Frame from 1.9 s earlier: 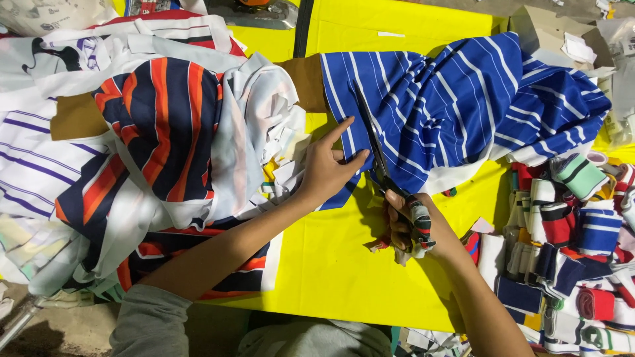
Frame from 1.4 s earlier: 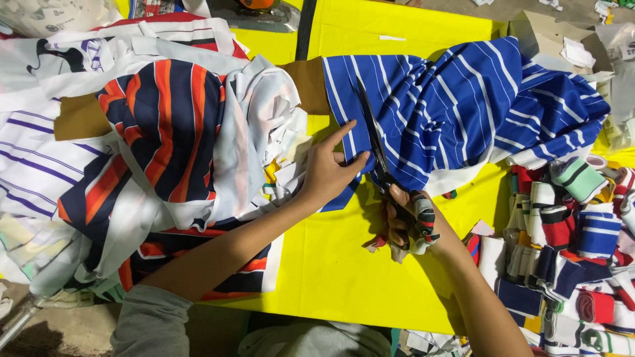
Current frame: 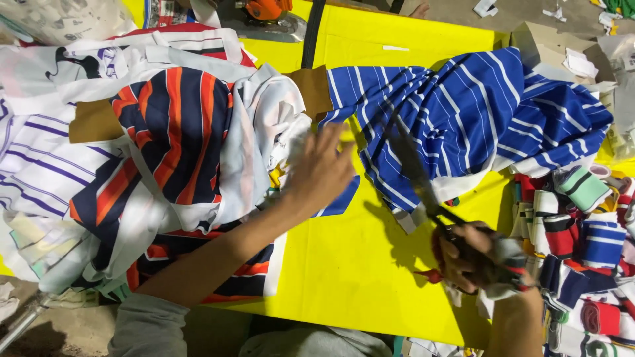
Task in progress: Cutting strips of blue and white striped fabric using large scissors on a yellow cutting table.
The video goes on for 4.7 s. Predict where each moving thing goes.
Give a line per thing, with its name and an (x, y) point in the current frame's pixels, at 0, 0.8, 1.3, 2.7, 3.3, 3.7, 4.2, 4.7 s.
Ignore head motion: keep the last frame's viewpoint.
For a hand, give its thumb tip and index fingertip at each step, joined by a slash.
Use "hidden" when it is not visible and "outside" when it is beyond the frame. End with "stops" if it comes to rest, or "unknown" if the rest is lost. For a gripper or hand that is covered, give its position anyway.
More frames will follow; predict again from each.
large scissors with cloth-wrapped handles: (433, 206) (426, 178) (434, 192) (429, 186) (426, 199) (430, 210) (418, 210) (411, 198)
left hand: (351, 164)/(351, 145) (372, 168)/(368, 147) (367, 138)/(355, 111) (356, 118)/(347, 104) (365, 76)/(331, 54) (356, 116)/(348, 122) (348, 135)/(341, 114) (357, 144)/(357, 121)
right hand: (465, 233)/(456, 260) (430, 178)/(423, 208) (451, 197)/(437, 227) (442, 184)/(427, 219) (445, 211)/(435, 245) (448, 220)/(443, 265) (433, 216)/(430, 254) (422, 212)/(428, 251)

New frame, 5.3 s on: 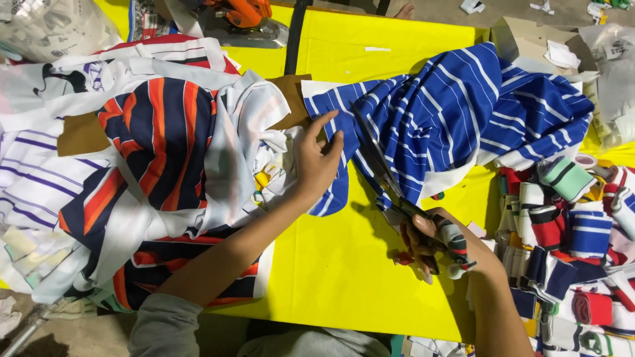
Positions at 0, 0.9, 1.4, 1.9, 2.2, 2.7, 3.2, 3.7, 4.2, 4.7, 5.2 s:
large scissors with cloth-wrapped handles: (397, 201) (388, 202) (389, 200) (386, 201) (386, 200) (387, 200) (385, 198) (383, 196) (383, 197) (386, 196) (381, 196)
left hand: (339, 131)/(337, 110) (347, 151)/(341, 129) (346, 151)/(346, 134) (346, 153)/(346, 135) (347, 153)/(346, 134) (347, 154)/(345, 134) (346, 154)/(345, 135) (346, 155)/(345, 135) (347, 157)/(346, 136) (329, 149)/(336, 128) (337, 156)/(343, 136)
right hand: (414, 213)/(419, 255) (392, 217)/(402, 252) (396, 214)/(408, 250) (393, 219)/(402, 248) (390, 219)/(401, 247) (398, 211)/(408, 250) (391, 214)/(401, 249) (389, 208)/(404, 247) (386, 215)/(401, 248) (394, 205)/(406, 246) (390, 208)/(404, 246)

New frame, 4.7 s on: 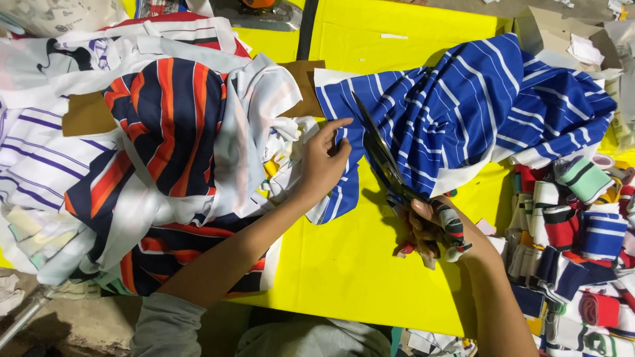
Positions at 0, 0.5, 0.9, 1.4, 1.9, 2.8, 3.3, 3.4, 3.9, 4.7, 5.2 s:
left hand: (343, 139)/(352, 117) (351, 146)/(358, 127) (355, 148)/(360, 128) (355, 151)/(361, 131) (355, 152)/(360, 132) (356, 154)/(358, 128) (356, 157)/(358, 129) (357, 155)/(359, 127) (357, 150)/(362, 126) (356, 156)/(358, 126) (355, 157)/(356, 126)
right hand: (410, 200)/(421, 242) (405, 203)/(417, 242) (405, 199)/(414, 238) (404, 200)/(411, 238) (403, 200)/(414, 240) (399, 199)/(411, 240) (400, 200)/(414, 240) (402, 199)/(416, 239) (401, 199)/(417, 237) (396, 202)/(408, 235) (393, 200)/(404, 231)

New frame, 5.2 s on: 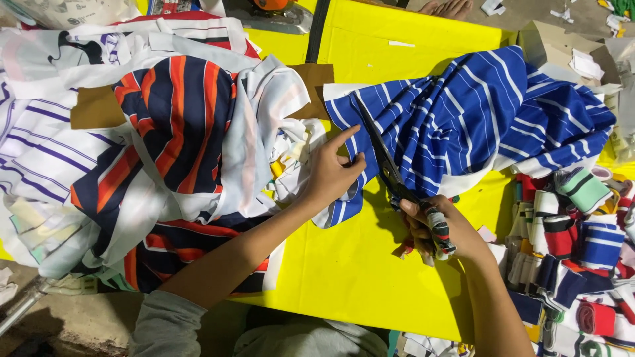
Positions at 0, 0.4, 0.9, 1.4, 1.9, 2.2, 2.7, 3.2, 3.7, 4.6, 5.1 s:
left hand: (363, 160)/(364, 130) (362, 160)/(363, 130) (360, 164)/(362, 124) (358, 121)/(351, 122) (359, 132)/(353, 109) (353, 131)/(353, 109) (349, 132)/(341, 101) (344, 113)/(344, 102) (347, 137)/(350, 109) (337, 102)/(329, 87) (342, 102)/(341, 85)
right hand: (399, 204)/(409, 234) (401, 202)/(414, 234) (403, 194)/(416, 231) (404, 190)/(419, 228) (410, 190)/(419, 228) (410, 192)/(418, 224) (408, 191)/(418, 227) (405, 196)/(419, 232) (406, 197)/(417, 231) (405, 193)/(417, 228) (407, 197)/(420, 235)

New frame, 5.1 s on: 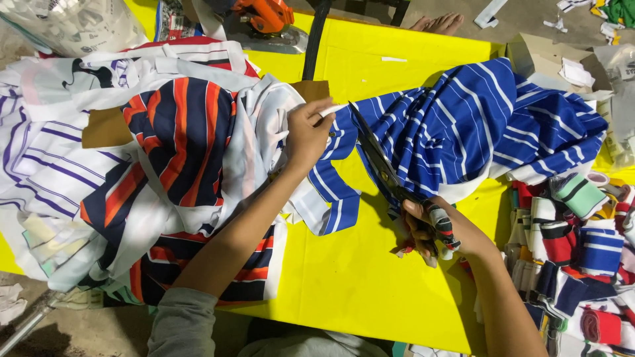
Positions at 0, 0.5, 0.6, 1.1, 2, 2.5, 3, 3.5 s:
left hand: (335, 116)/(334, 100) (338, 115)/(333, 103) (345, 109)/(336, 104) (348, 136)/(339, 136) (343, 146)/(349, 129) (347, 133)/(344, 129) (351, 143)/(346, 129) (355, 147)/(346, 129)
right hand: (399, 205)/(414, 242) (399, 202)/(411, 240) (399, 203)/(409, 241) (407, 201)/(412, 241) (413, 200)/(424, 240) (408, 201)/(415, 240) (405, 201)/(415, 241) (401, 199)/(418, 236)

